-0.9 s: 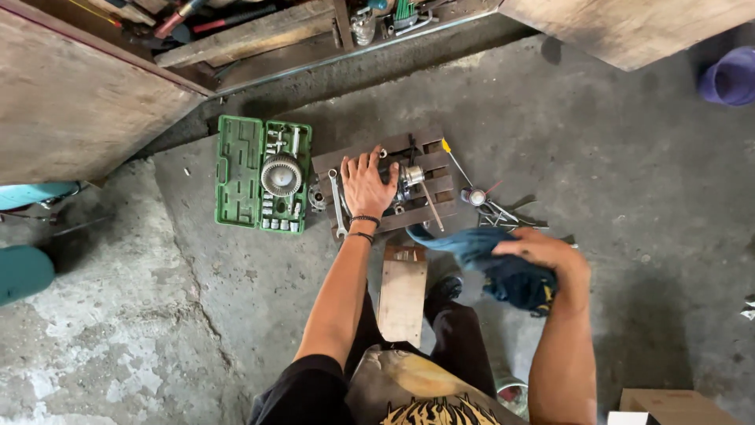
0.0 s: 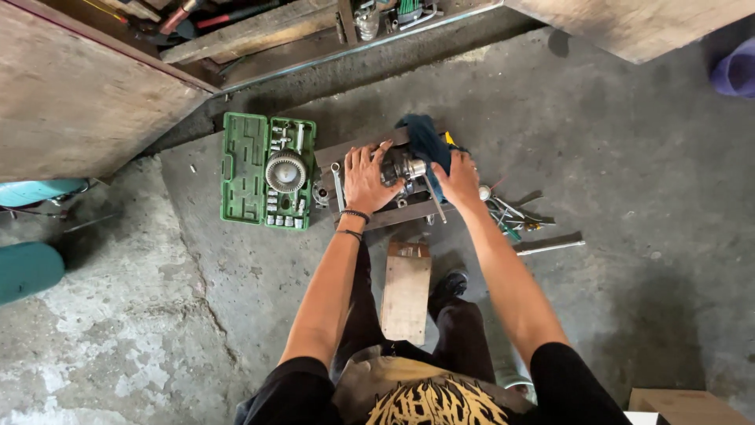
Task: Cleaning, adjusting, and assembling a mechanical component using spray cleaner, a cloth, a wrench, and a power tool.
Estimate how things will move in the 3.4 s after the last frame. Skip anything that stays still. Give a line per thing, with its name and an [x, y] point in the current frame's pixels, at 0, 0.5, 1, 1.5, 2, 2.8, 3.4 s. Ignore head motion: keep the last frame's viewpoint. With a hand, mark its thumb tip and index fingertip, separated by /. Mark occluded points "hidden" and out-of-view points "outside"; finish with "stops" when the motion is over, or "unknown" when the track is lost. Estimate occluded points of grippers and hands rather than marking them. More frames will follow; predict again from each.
L-shaped metal hex wrench: [434, 198] [434, 198] [434, 188] [456, 179] [436, 185] [456, 185] [435, 151]
left hand: [401, 184]/[389, 139] [399, 178]/[388, 143] [400, 187]/[391, 145] [402, 182]/[397, 153] stops
right hand: [431, 164]/[449, 155] [433, 175]/[449, 165] [432, 189]/[428, 192] [449, 183]/[446, 184] [434, 194]/[429, 193] [456, 190]/[449, 187] [440, 159]/[438, 154]

